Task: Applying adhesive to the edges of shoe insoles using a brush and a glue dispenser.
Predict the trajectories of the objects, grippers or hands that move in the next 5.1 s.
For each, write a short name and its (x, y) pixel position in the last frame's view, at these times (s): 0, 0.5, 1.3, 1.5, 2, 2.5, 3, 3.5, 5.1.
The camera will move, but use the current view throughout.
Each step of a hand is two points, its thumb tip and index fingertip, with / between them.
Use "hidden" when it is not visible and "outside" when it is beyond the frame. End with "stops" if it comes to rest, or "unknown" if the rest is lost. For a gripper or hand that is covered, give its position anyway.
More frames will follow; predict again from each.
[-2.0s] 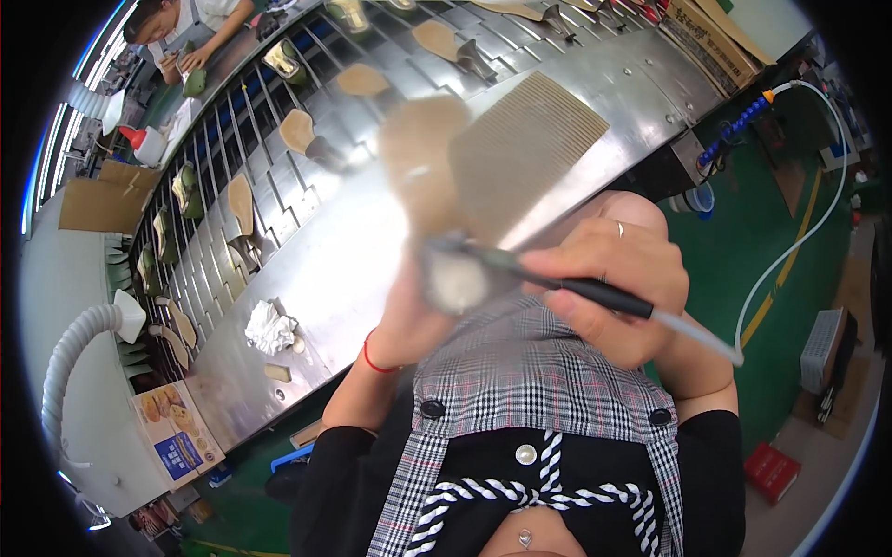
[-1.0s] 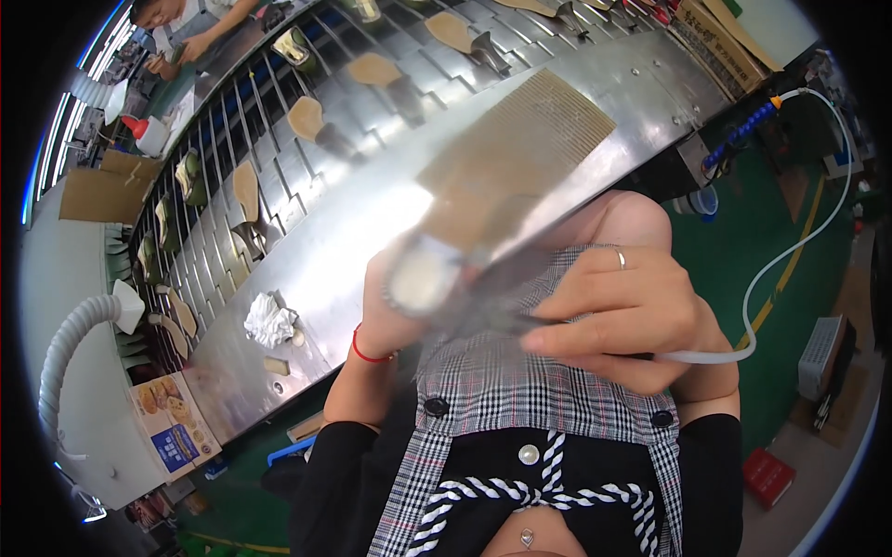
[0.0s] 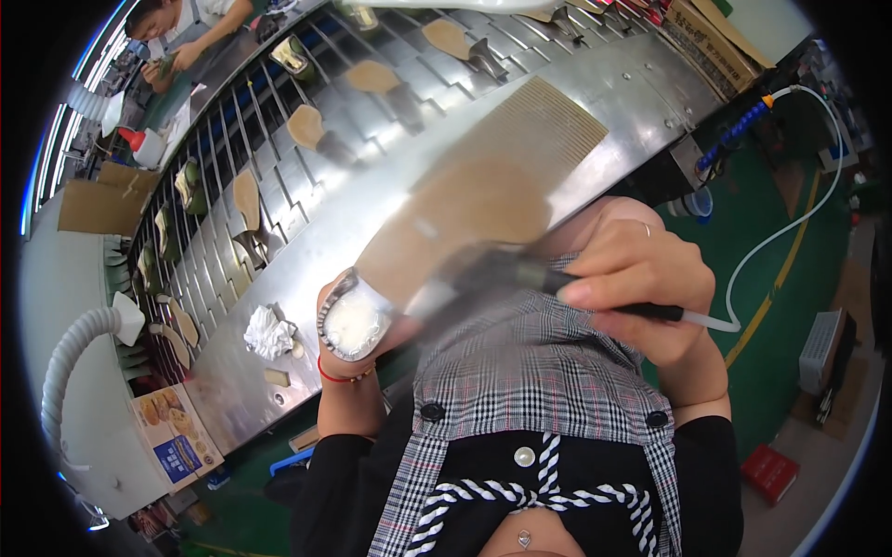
black glue brush with feed tube: (578, 288) (558, 248) (499, 221) (511, 206) (519, 217) (585, 193) (578, 200) (521, 256) (528, 382)
tan high-heeled shoe sole: (432, 240) (385, 223) (226, 228) stops
tan high-heeled shoe sole: (183, 323) (183, 323) (183, 323) (183, 323) (197, 310) (180, 307) (268, 243) (435, 194) (377, 224)
left hand: (416, 319)/(393, 255) (372, 307)/(347, 249) (208, 298)/(215, 305) (213, 308)/(204, 322) (224, 300)/(203, 324) (174, 309)/(177, 299) (229, 245)/(254, 193) (413, 192)/(442, 153) (325, 175)/(378, 137)
right hand: (590, 308)/(572, 276) (595, 285)/(575, 249) (526, 247)/(512, 207) (535, 226)/(524, 190) (545, 237)/(529, 202) (614, 186)/(587, 184) (619, 188)/(589, 188) (518, 279)/(518, 238) (520, 376)/(492, 364)

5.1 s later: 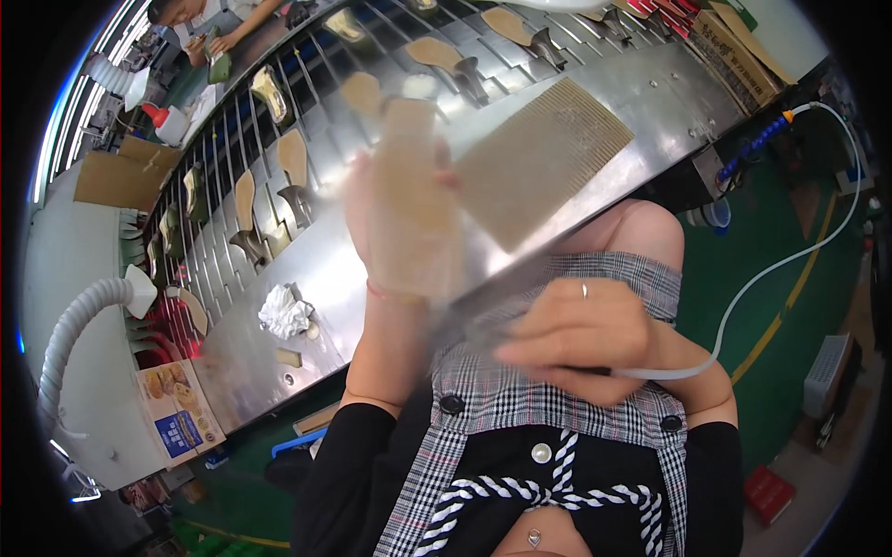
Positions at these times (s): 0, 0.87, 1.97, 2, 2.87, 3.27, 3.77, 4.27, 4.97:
black glue brush with feed tube: (544, 354) (589, 322) (619, 243) (623, 244) (587, 257) (577, 329) (560, 356) (548, 343) (552, 279)
tan high-heeled shoe sole: (414, 198) (453, 215) (448, 235) (450, 235) (484, 208) (479, 183) (479, 212) (455, 219) (433, 224)
left hand: (357, 155)/(410, 122) (376, 162)/(489, 150) (337, 210)/(451, 188) (336, 211)/(451, 186) (484, 278)/(488, 203) (489, 256)/(480, 225) (470, 260)/(461, 232) (438, 265)/(421, 237) (403, 297)/(375, 244)
right hand: (536, 350)/(512, 333) (610, 339)/(587, 339) (638, 282)/(620, 253) (638, 272)/(623, 245) (601, 283)/(585, 252) (572, 344)/(555, 312) (558, 365)/(529, 348) (567, 364)/(528, 349) (570, 330)/(553, 309)

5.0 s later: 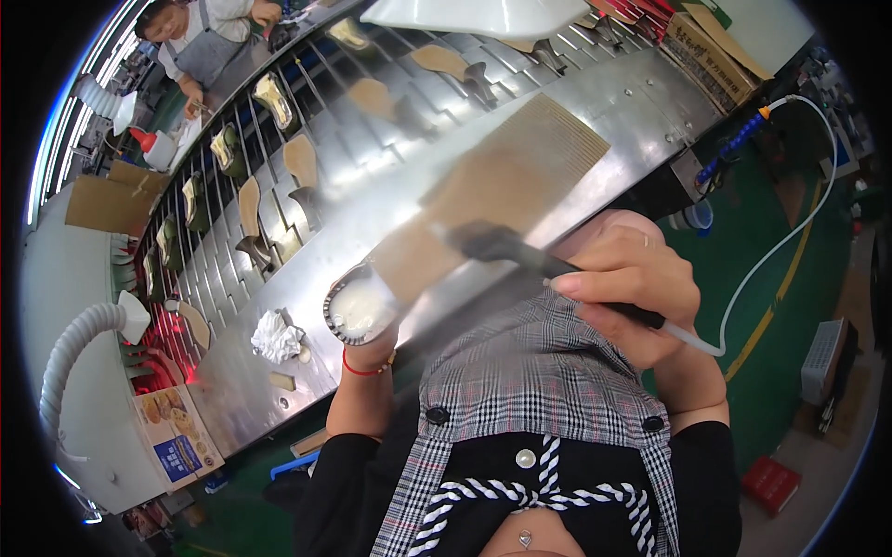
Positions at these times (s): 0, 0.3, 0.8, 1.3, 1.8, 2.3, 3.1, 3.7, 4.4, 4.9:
black glue brush with feed tube: (560, 272) (562, 263) (551, 307) (551, 290) (501, 249) (461, 229) (521, 208) (549, 218) (493, 254) (457, 314)
tan high-heeled shoe sole: (439, 234) (433, 230) (436, 233) (409, 233) (191, 257) (211, 266) stops
tan high-heeled shoe sole: (194, 320) (194, 320) (194, 320) (194, 320) (194, 320) (191, 316) (163, 290) (363, 299) (397, 264) (357, 250)
left hand: (410, 307)/(382, 255) (393, 299)/(367, 250) (402, 318)/(376, 261) (398, 266)/(380, 250) (217, 268)/(221, 274) (211, 315)/(202, 335) (154, 308)/(153, 295) (311, 260)/(338, 224) (380, 247)/(431, 226) (334, 230)/(371, 180)
right hand: (579, 320)/(565, 297) (581, 303)/(565, 271) (566, 336)/(548, 320) (571, 320)/(556, 294) (524, 277)/(509, 248) (481, 254)/(464, 226) (549, 195)/(524, 198) (581, 209)/(553, 208) (507, 255)/(487, 244) (460, 336)/(446, 306)

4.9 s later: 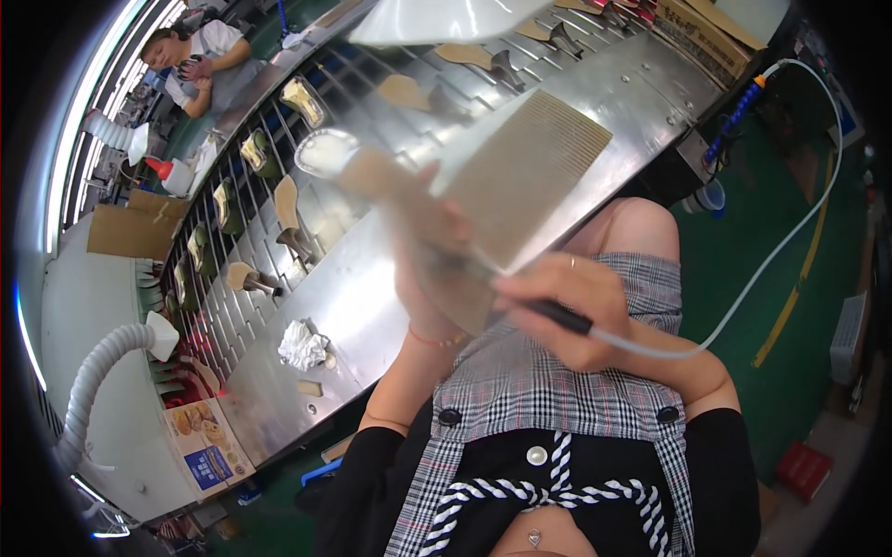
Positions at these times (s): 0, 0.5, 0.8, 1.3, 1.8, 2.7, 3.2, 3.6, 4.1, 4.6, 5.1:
black glue brush with feed tube: (513, 291) (512, 305) (506, 310) (511, 357) (513, 293) (543, 302) (544, 254) (541, 254) (559, 238) (512, 285) (495, 333)
tan high-heeled shoe sole: (411, 223) (387, 230) (390, 229) (402, 236) (410, 243) (418, 270) (415, 283) (413, 292) (421, 305) (436, 246) (442, 239)
left hand: (377, 217)/(409, 168) (328, 221)/(366, 170) (328, 214)/(368, 162) (353, 203)/(410, 164) (352, 201)/(431, 169) (322, 244)/(420, 216) (308, 266)/(405, 231) (313, 276)/(404, 243) (327, 275)/(420, 261) (469, 309)/(441, 237) (465, 275)/(437, 235)
right hand: (516, 315)/(502, 282) (512, 339)/(498, 299) (509, 335)/(492, 306) (524, 366)/(497, 359) (529, 316)/(506, 305) (573, 330)/(543, 322) (572, 296)/(550, 280) (572, 290)/(547, 271) (595, 266)/(569, 246) (512, 306)/(495, 288) (503, 348)/(476, 332)

